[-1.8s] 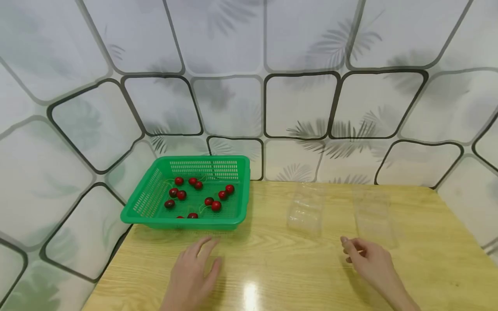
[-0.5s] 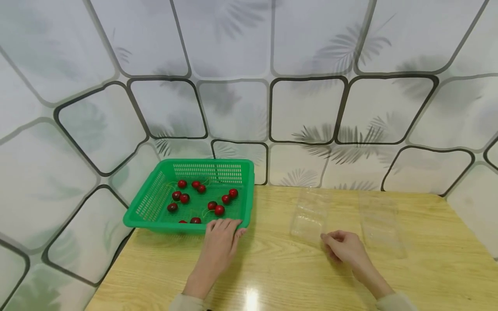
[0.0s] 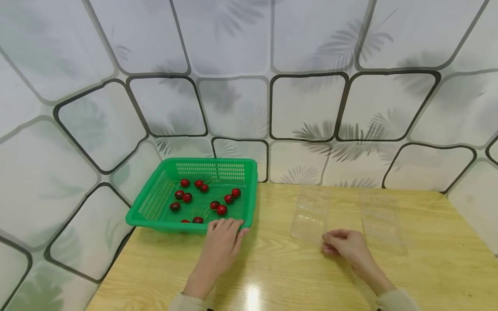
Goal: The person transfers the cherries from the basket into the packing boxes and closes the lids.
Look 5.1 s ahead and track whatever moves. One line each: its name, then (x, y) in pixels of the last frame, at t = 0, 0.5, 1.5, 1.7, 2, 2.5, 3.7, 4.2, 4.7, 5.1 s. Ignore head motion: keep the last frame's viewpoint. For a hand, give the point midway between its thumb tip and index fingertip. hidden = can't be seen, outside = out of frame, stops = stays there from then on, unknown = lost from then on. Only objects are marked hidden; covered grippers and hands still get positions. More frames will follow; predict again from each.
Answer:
green plastic basket: (198, 195) (203, 200) (210, 206) stops
clear plastic clamshell box: (310, 217) (311, 227) (313, 237) stops
pair of red cherries: (191, 221) (191, 221) (191, 221) (191, 221) (191, 221) (191, 221) (210, 228) (210, 226) (217, 218) (239, 208)
left hand: (247, 226) (254, 234) (253, 231) (235, 223) (217, 218) (211, 219) (207, 220) (204, 220) (210, 214) (217, 207)
right hand: (324, 236) (326, 255) (328, 273) (328, 274) (328, 274) (328, 275) (329, 273) stops

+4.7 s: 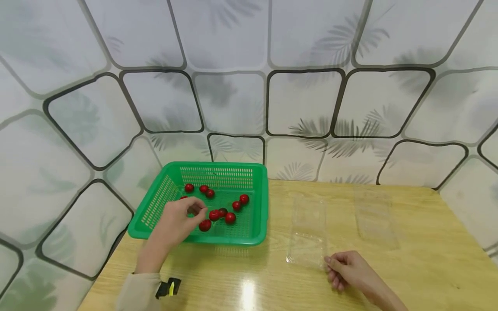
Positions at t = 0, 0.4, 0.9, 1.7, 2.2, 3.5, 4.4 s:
pair of red cherries: (209, 220) (221, 213) (239, 213) (273, 224) (287, 234) (312, 249) (321, 255)
left hand: (206, 210) (213, 204) (230, 205) (261, 219) (278, 227) (310, 243) (307, 245)

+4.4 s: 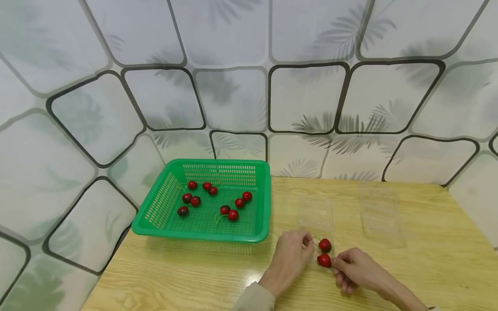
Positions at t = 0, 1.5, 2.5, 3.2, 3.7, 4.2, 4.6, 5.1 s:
left hand: (310, 243) (297, 250) (243, 218) (224, 217) (224, 219) (223, 214) stops

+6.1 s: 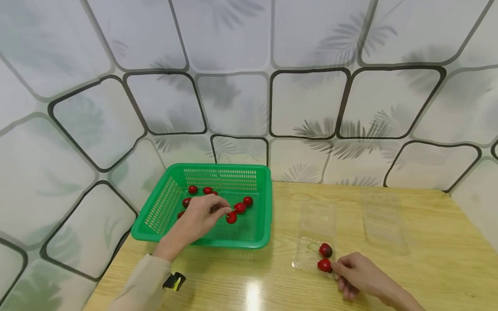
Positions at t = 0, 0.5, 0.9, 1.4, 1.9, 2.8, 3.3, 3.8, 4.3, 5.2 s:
pair of red cherries: (236, 213) (242, 216) (253, 211) (272, 219) (278, 224) (296, 240) (307, 249) (313, 256) (315, 256) (313, 251)
left hand: (231, 211) (234, 211) (239, 210) (257, 222) (269, 228) (287, 243) (299, 253) (307, 261) (310, 258) (303, 251)

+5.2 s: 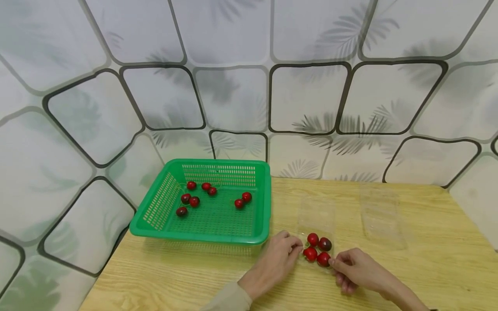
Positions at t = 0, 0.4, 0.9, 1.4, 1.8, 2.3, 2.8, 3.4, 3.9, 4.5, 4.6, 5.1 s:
left hand: (302, 247) (302, 249) (302, 248) (302, 259) (309, 267) (317, 278) (299, 270) (271, 242) (249, 207) (213, 195) (208, 195) (192, 202)

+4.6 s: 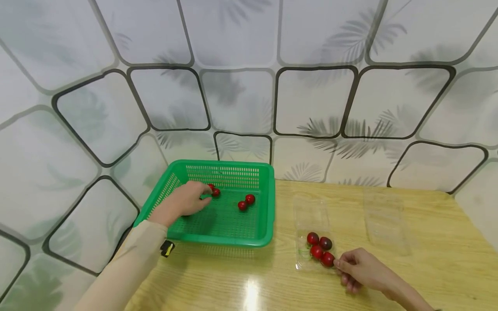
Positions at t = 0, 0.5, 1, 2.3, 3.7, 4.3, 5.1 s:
pair of red cherries: (191, 208) (191, 208) (191, 208) (190, 224) (213, 218) (214, 222) (226, 219)
left hand: (212, 196) (195, 203) (190, 215) (194, 212) (204, 214) (205, 218) (215, 218)

